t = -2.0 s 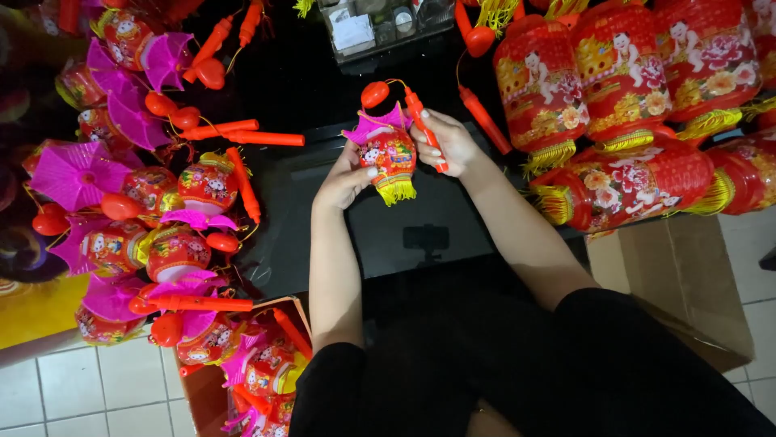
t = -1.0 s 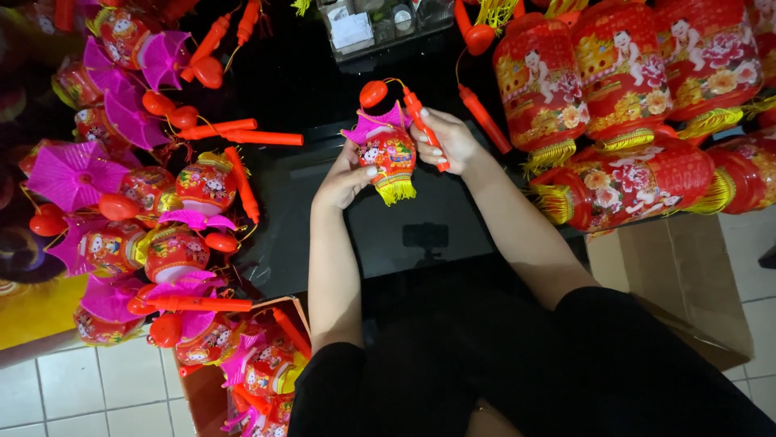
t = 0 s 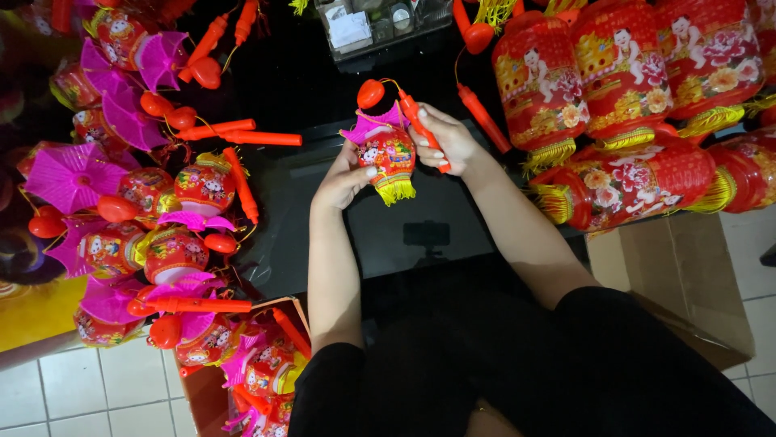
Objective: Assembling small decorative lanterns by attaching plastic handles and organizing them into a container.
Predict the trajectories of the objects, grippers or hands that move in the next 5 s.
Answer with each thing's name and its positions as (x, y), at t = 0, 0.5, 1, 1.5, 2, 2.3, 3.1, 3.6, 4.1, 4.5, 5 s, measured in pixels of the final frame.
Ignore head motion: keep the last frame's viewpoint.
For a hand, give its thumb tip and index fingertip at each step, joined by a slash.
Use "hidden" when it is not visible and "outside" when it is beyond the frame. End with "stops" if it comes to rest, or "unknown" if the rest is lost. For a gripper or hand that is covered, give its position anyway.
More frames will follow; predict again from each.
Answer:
small red lantern with pink roof: (387, 154) (382, 151) (385, 178) (410, 213) (410, 213) (407, 209) (416, 215) (400, 190) (397, 188) (390, 207) (418, 206)
red plastic lantern handle: (424, 131) (420, 133) (424, 171) (463, 223) (462, 217) (459, 226) (475, 232) (452, 197) (452, 189) (455, 186) (459, 190)
left hand: (376, 174)/(371, 132) (368, 163)/(360, 124) (415, 210)/(331, 165) (425, 238)/(388, 187) (425, 237)/(389, 193) (411, 225)/(385, 197) (421, 236)/(392, 190) (357, 186)/(418, 195) (349, 188)/(417, 192) (354, 216)/(411, 207) (393, 224)/(394, 199)
right hand: (421, 112)/(405, 105) (413, 137)/(399, 108) (414, 187)/(412, 160) (441, 231)/(436, 208) (445, 230)/(441, 202) (443, 236)/(437, 218) (457, 231)/(452, 216) (455, 189)/(437, 192) (461, 177)/(435, 180) (465, 178)/(443, 180) (447, 196)/(439, 190)

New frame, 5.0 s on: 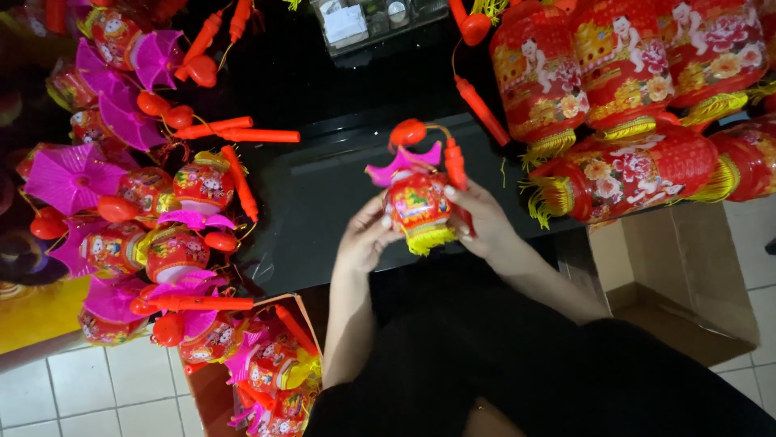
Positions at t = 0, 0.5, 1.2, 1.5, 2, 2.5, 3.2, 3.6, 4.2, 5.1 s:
small red lantern with pink roof: (417, 199) (413, 195) (427, 201) (412, 195) (406, 199) (405, 188) (362, 164) (316, 188) stops
red plastic lantern handle: (458, 182) (470, 178) (467, 184) (453, 184) (456, 185) (456, 181) (450, 161) (435, 154) (419, 163) (417, 161)
left hand: (392, 218)/(393, 192) (417, 211)/(397, 181) (392, 204)/(393, 187) (438, 226)/(391, 182) (389, 215)/(399, 195) (412, 211)/(388, 176) (394, 185)/(359, 172) (432, 152)/(435, 135) (407, 160)/(410, 144) (398, 155)/(400, 139)
right hand: (446, 188)/(438, 183) (450, 194)/(450, 174) (459, 195)/(449, 177) (422, 215)/(432, 170) (440, 204)/(434, 173) (428, 204)/(433, 166) (452, 167)/(447, 152) (444, 173)/(444, 148) (441, 177)/(437, 159) (450, 167)/(445, 180)

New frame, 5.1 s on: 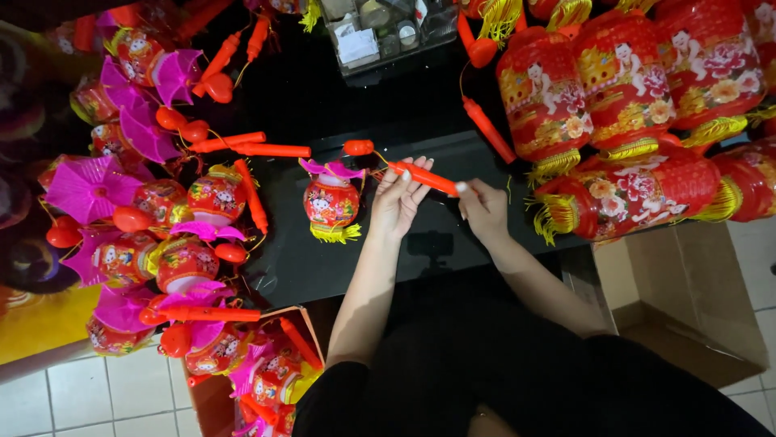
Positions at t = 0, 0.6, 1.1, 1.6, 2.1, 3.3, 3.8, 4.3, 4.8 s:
red plastic lantern handle: (427, 178) (428, 179) (429, 177) (431, 179) (428, 178) (444, 177) (412, 197) (440, 199) (438, 192)
left hand: (409, 173)/(411, 157) (409, 171)/(412, 156) (408, 171)/(410, 156) (407, 170)/(409, 155) (409, 171)/(410, 157) (394, 163)/(405, 156) (403, 165)/(413, 161) (416, 171)/(419, 171) (405, 171)/(414, 167)
right hand: (459, 185)/(454, 198) (452, 192)/(446, 197) (462, 187)/(452, 176) (447, 193)/(452, 178) (457, 188)/(450, 178) (462, 192)/(472, 181) (408, 209)/(408, 200) (424, 213)/(424, 194) (420, 204)/(422, 193)

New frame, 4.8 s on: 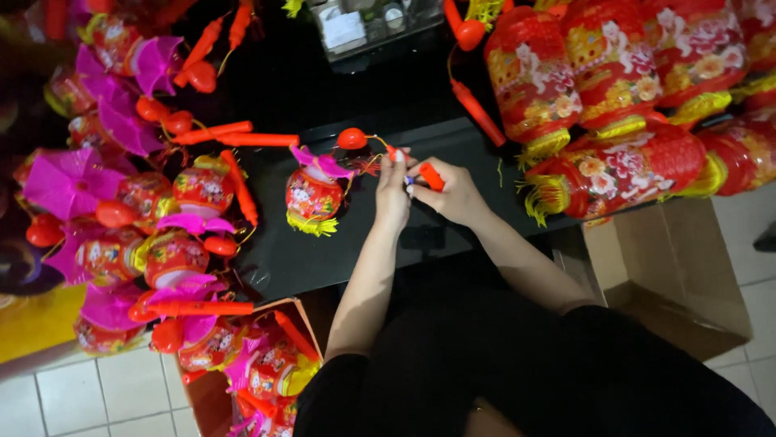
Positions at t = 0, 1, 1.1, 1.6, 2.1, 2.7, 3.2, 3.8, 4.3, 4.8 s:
red plastic lantern handle: (428, 175) (444, 166) (431, 172) (406, 164) (420, 167) (423, 166) (421, 166) (418, 165) (417, 171) (417, 171)
blue and white battery: (413, 181) (432, 113) stops
left hand: (395, 155)/(404, 151) (394, 160)/(398, 155) (387, 157)/(396, 155) (381, 155)/(387, 139) (393, 154)/(394, 137) (396, 158)/(394, 143) (393, 155)/(390, 142) (404, 157)/(392, 137) (394, 156)/(392, 147) (397, 158)/(396, 152)
right hand: (411, 187)/(412, 175) (439, 167)/(440, 149) (422, 186)/(428, 173) (422, 182)/(421, 175) (428, 177)/(427, 164) (429, 174)/(433, 165) (426, 175)/(434, 164) (424, 178)/(429, 165) (420, 182)/(426, 165) (419, 188)/(425, 170)

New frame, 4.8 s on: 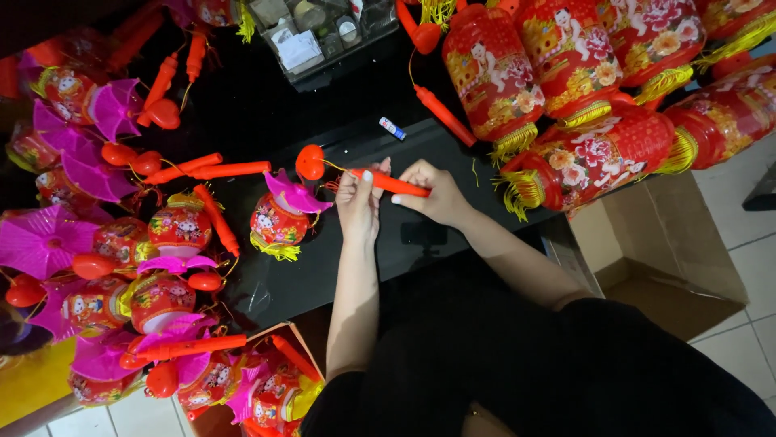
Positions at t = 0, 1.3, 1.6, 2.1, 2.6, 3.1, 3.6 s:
small red lantern with pink roof: (280, 220) (280, 220) (280, 220) (280, 220) (323, 191) (318, 247) (251, 339)
red plastic lantern handle: (392, 183) (392, 178) (388, 178) (394, 170) (401, 167) (339, 213) (283, 292)
left hand: (370, 172)/(369, 166) (383, 177)/(372, 164) (384, 180)/(376, 168) (351, 212)/(319, 191) (350, 202)/(295, 177) (321, 255)/(295, 242) (263, 337)/(249, 336)
right hand: (395, 200)/(399, 181) (397, 192)/(392, 178) (403, 189)/(392, 181) (404, 183)/(402, 179) (400, 169)/(391, 169) (338, 220)/(328, 203) (285, 300)/(272, 287)

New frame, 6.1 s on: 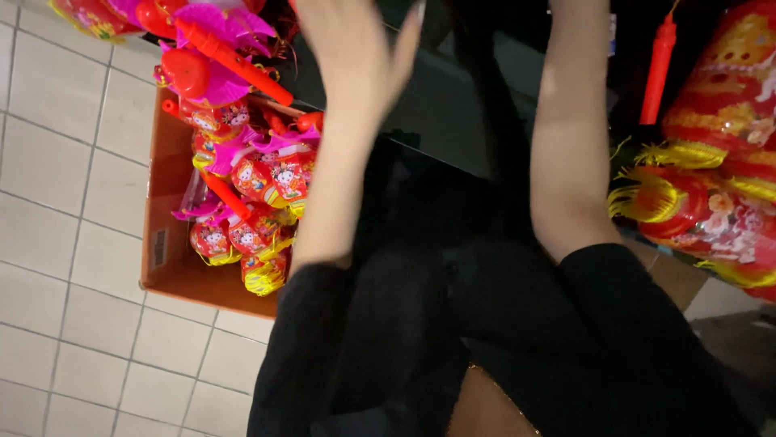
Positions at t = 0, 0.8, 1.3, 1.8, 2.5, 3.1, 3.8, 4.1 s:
small red lantern with pink roof: hidden hidden outside (700, 35) (675, 94) (664, 80) (640, 71) (629, 51)

